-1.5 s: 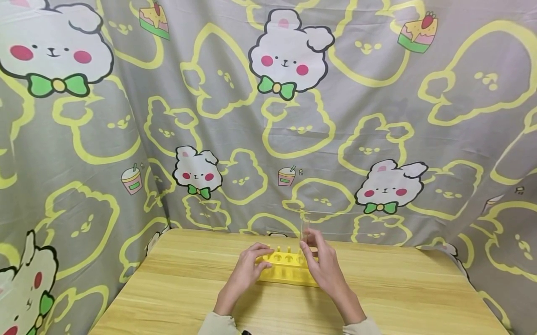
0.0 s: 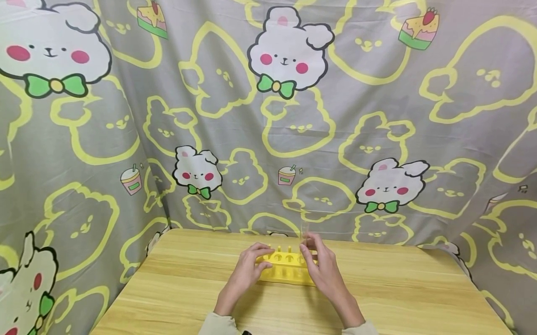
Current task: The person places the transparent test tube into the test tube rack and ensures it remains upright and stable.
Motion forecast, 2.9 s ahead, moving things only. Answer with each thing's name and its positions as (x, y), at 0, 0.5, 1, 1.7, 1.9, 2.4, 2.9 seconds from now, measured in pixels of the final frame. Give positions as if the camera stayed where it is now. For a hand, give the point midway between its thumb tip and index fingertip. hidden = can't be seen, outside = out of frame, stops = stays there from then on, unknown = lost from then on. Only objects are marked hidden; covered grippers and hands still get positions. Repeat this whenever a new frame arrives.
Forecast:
transparent test tube: (304, 237) (303, 242) (303, 245) (303, 247) stops

